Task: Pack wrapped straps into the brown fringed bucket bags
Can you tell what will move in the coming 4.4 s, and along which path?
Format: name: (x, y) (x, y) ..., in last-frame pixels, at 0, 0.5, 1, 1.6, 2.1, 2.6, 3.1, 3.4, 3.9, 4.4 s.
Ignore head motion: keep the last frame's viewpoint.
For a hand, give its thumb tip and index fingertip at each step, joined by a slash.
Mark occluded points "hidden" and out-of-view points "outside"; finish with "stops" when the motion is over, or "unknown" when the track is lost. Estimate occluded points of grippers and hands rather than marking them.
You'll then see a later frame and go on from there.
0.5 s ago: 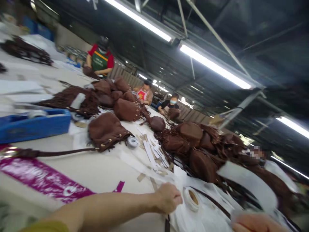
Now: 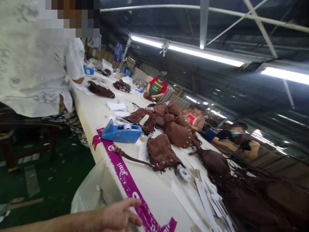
brown strap with gold buckle: (131, 159) (131, 159) (125, 155) (155, 169) (155, 168) (156, 180) (152, 182) (155, 184) (153, 190) (152, 192)
clear plastic sleeve: hidden (95, 196) (84, 175) (126, 170) (126, 170) (126, 169) (130, 178) (131, 180) (134, 185) (129, 193)
left hand: (126, 230)/(143, 210) (110, 180)/(115, 195) (105, 180)/(103, 183) (128, 180)/(130, 182) (138, 167)/(135, 172) (135, 175)/(130, 175) (136, 187)/(132, 187) (137, 189)/(133, 189) (139, 194)/(136, 195) (141, 196)/(138, 201)

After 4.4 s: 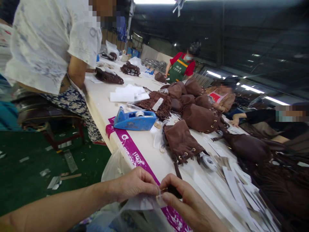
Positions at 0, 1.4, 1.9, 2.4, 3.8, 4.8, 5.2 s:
brown strap with gold buckle: (173, 189) (161, 188) (176, 197) (195, 213) (215, 211) (191, 205) (170, 206)
clear plastic sleeve: (145, 202) (142, 210) outside outside (222, 231) outside outside
left hand: (160, 195)/(157, 198) (152, 206)/(153, 208) (164, 223)/(166, 207) outside (207, 210)/(202, 212) (180, 211)/(179, 214) outside
right hand: (164, 195)/(162, 195) (155, 198)/(151, 198) unknown

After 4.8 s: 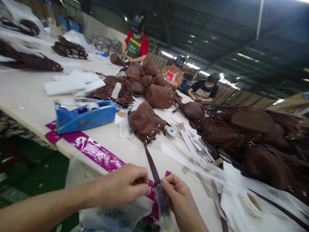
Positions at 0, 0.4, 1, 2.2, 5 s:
brown strap with gold buckle: (156, 179) (142, 187) (136, 191) (141, 181) (164, 166)
clear plastic sleeve: (164, 208) (140, 215) (130, 218) (138, 202) (165, 168)
left hand: (149, 189)/(149, 191) (145, 217)/(146, 211) (135, 193)/(139, 200) (145, 172)/(137, 170) (158, 144)/(159, 149)
right hand: (161, 176)/(163, 186) (147, 192)/(148, 196) (141, 194)/(140, 188) (146, 182)/(146, 187) (167, 145)/(161, 159)

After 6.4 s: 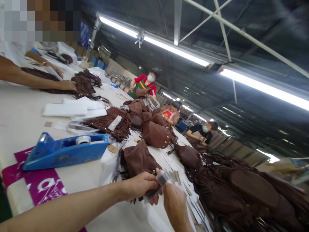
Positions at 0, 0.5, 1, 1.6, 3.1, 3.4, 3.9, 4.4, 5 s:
brown strap with gold buckle: (158, 182) (156, 200) (153, 193) (153, 186) (153, 190) (154, 195) (157, 197) (158, 198) (156, 190)
clear plastic sleeve: (161, 180) (158, 198) (155, 192) (153, 187) (153, 191) (155, 196) (158, 198) (159, 199) (156, 190)
white paper strip: hidden hidden hidden hidden (178, 182) (167, 194) (161, 175) (163, 180) (160, 185)
left hand: (165, 186)/(161, 195) (156, 195)/(157, 210) (159, 186)/(154, 197) (151, 181)/(150, 186) (149, 187)/(153, 190) (149, 192)/(157, 193) (159, 193)/(162, 199) (160, 194)/(163, 200) (158, 180)/(156, 188)
right hand: (165, 185)/(158, 181) (160, 205)/(151, 187) (154, 203)/(149, 184) (170, 175)/(171, 175) (176, 170)/(173, 175) (166, 185)/(165, 192) (162, 177)/(162, 182) unknown

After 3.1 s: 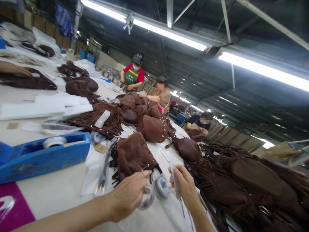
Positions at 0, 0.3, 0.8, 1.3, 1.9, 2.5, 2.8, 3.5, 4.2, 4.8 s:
brown fringed bucket bag: (134, 157) (134, 157) (134, 157) (134, 157) (134, 157) (134, 157) (134, 157) (134, 157) (134, 157) (133, 174)
brown strap with gold buckle: (145, 197) (147, 203) (149, 208) (150, 211) (149, 197) (140, 189) (138, 182) (153, 227) outside (167, 222)
clear plastic sleeve: (146, 198) (148, 204) (150, 210) (151, 212) (149, 197) (140, 187) (139, 180) (153, 229) outside (167, 222)
white paper strip: (176, 182) (163, 200) (155, 179) (155, 186) (154, 191) (155, 212) (147, 216) outside outside (173, 219)
left hand: (141, 193)/(146, 197) (141, 200)/(151, 199) (151, 203)/(155, 210) (152, 206)/(156, 212) (149, 187)/(148, 196) (150, 185)/(149, 190) (146, 181)/(146, 187) (150, 222)/(159, 219) outside (175, 230)/(173, 231)
right hand: (173, 168)/(170, 174) (161, 190)/(161, 197) (156, 180)/(156, 185) unknown

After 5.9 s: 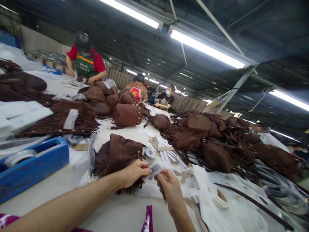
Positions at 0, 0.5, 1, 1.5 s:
brown strap with gold buckle: (153, 171) (154, 173) (154, 176) (155, 179)
clear plastic sleeve: (153, 171) (154, 173) (154, 176) (155, 179)
left hand: (156, 173)/(151, 176) (155, 176)/(150, 178) (154, 179)/(151, 180) (151, 183)/(149, 186)
right hand: (157, 172)/(157, 175) (155, 176)/(156, 180) (162, 187)/(160, 187) (157, 179)/(156, 180)

